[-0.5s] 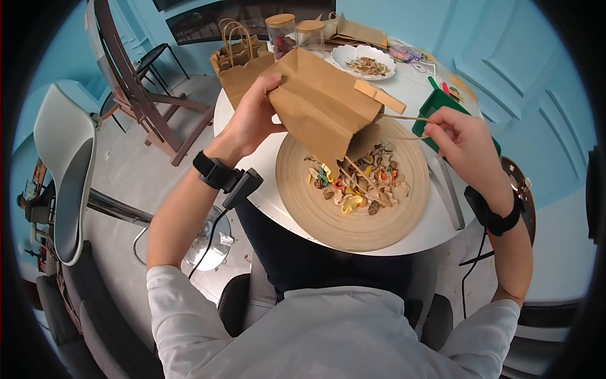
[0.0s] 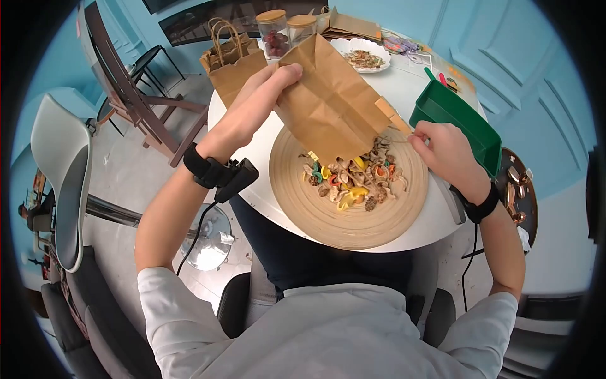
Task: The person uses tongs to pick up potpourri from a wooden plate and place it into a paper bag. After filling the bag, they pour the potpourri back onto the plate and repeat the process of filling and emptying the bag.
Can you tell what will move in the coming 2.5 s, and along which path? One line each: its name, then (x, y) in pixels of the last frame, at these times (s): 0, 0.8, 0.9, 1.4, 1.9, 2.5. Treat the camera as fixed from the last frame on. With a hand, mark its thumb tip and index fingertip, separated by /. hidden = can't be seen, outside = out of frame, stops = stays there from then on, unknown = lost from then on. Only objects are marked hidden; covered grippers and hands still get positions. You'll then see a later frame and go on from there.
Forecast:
brown paper bag with wooden clip: (329, 99) (334, 88) (336, 86) (335, 82) (324, 65) (291, 96)
left hand: (299, 66)/(302, 76) (318, 55)/(296, 39) (321, 55)/(297, 42) (314, 49)/(293, 34) (273, 20)/(282, 28) (241, 54)/(276, 60)
right hand: (416, 137)/(421, 141) (405, 136)/(408, 139) (405, 136)/(408, 138) (403, 135)/(405, 137) (407, 119)/(411, 124) (406, 125)/(409, 117)

